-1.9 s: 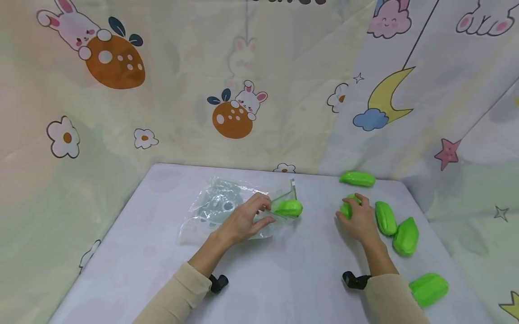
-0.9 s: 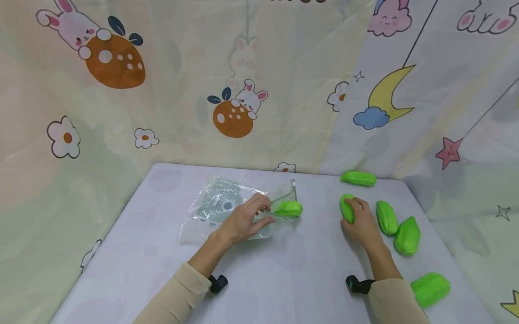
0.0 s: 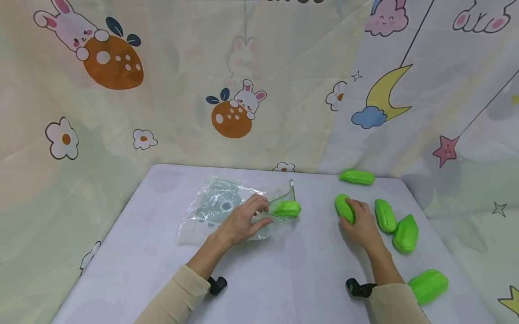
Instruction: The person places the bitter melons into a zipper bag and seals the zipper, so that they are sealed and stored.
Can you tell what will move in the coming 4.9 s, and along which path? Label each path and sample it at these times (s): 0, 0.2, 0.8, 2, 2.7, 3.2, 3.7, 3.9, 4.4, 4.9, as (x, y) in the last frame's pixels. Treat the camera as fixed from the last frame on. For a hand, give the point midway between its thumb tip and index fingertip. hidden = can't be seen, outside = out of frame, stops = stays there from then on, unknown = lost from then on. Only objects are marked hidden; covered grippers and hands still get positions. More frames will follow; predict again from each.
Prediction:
green bitter melon: (287, 209) (287, 209) (287, 209) (287, 209) (287, 209) (277, 215) (275, 218) (273, 219) (262, 217) (256, 214)
green bitter melon: (345, 209) (344, 208) (336, 206) (313, 203) (305, 206) (301, 210) (298, 214) (296, 215) (293, 215) (290, 215)
right hand: (348, 209) (346, 210) (337, 206) (315, 204) (309, 210) (306, 211) (302, 217) (301, 217) stops

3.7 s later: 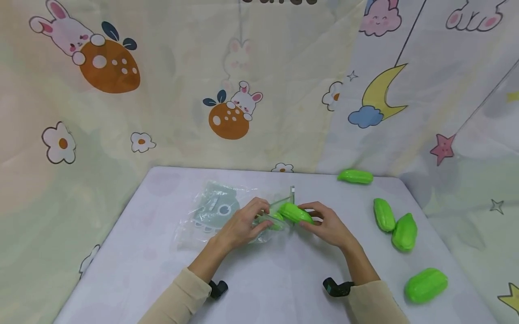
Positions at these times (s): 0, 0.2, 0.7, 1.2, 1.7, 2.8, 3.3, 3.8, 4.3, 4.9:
green bitter melon: (272, 219) (270, 219) (259, 218) (254, 215) (253, 215) (252, 215) (252, 215) (252, 212) (247, 215) (247, 215)
green bitter melon: (296, 214) (294, 215) (291, 215) (288, 216) (286, 216) (284, 212) (286, 209) (286, 203) (286, 204) (282, 205)
left hand: (272, 220) (272, 221) (274, 219) (274, 219) (274, 219) (273, 215) (272, 213) (266, 207) stops
right hand: (301, 217) (299, 218) (297, 219) (296, 220) (296, 219) (300, 216) (325, 219) (352, 228) (378, 238) (399, 243)

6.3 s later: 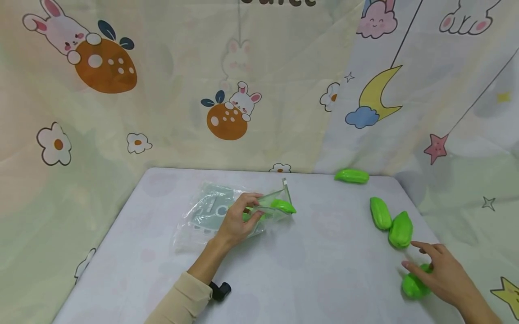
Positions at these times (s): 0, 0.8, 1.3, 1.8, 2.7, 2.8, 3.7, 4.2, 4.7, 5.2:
green bitter melon: (418, 282) (424, 267) (427, 269) (423, 259) (397, 231) (392, 227) (372, 220) (353, 218) (338, 218) (321, 215)
right hand: (412, 255) (420, 264) (423, 269) (420, 260) (390, 231) (386, 230) (365, 224) (347, 220) (333, 219) (317, 217)

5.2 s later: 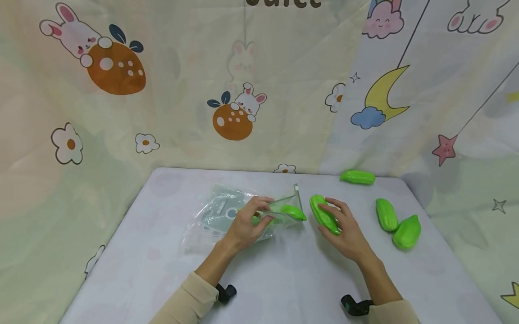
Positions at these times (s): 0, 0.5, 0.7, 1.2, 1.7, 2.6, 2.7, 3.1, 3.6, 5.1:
green bitter melon: (255, 220) (255, 220) (255, 220) (246, 217) (243, 215) (237, 215) (238, 215) (238, 214) (233, 214) (233, 214)
green bitter melon: (293, 212) (292, 212) (291, 213) (281, 212) (276, 209) hidden hidden hidden hidden hidden
green bitter melon: (325, 215) (316, 215) (314, 215) (304, 214) (298, 212) (291, 212) stops
right hand: (321, 218) (315, 218) (312, 218) (308, 218) (305, 218) (304, 217) (304, 217) (305, 216) (317, 214) (373, 221)

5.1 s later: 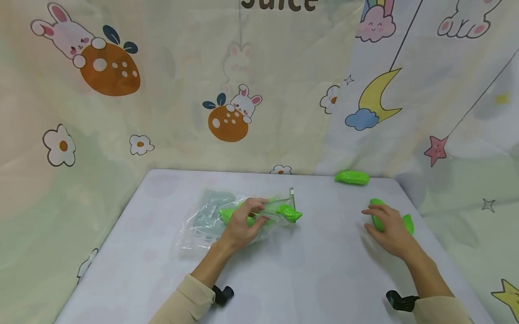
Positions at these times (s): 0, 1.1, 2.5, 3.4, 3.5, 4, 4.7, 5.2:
green bitter melon: (405, 228) (399, 232) (398, 229) (404, 219) (402, 218) (393, 216) (369, 209) (352, 207)
right hand: (368, 221) (393, 223) (400, 228) (404, 223) (402, 222) (394, 221) (370, 216) (354, 213)

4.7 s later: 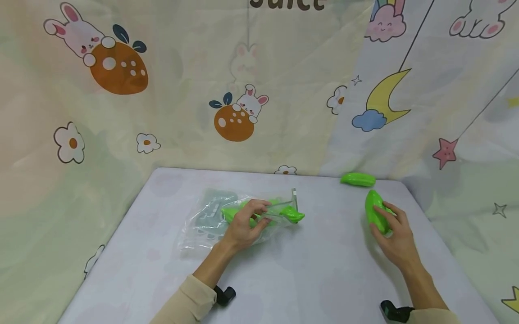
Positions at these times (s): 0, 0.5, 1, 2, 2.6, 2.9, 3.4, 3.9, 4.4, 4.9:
green bitter melon: (233, 214) (233, 214) (233, 214) (233, 214) (233, 214) (233, 214) (229, 216) (227, 218) (222, 221) (221, 221)
green bitter melon: hidden hidden hidden hidden hidden (245, 206) (243, 207) (241, 207) (236, 206) (232, 206)
green bitter melon: (289, 213) (289, 214) (289, 214) (288, 214) (287, 214) (280, 214) (271, 206) (268, 205) (261, 207) (256, 206)
green bitter melon: (376, 212) (359, 208) (344, 205) (317, 211) (310, 219) (305, 220) (299, 217) (296, 215) (291, 217) (286, 217)
right hand: (377, 219) (360, 215) (345, 211) (320, 215) (315, 220) (311, 219) (303, 220) (304, 218) (301, 221) (300, 221)

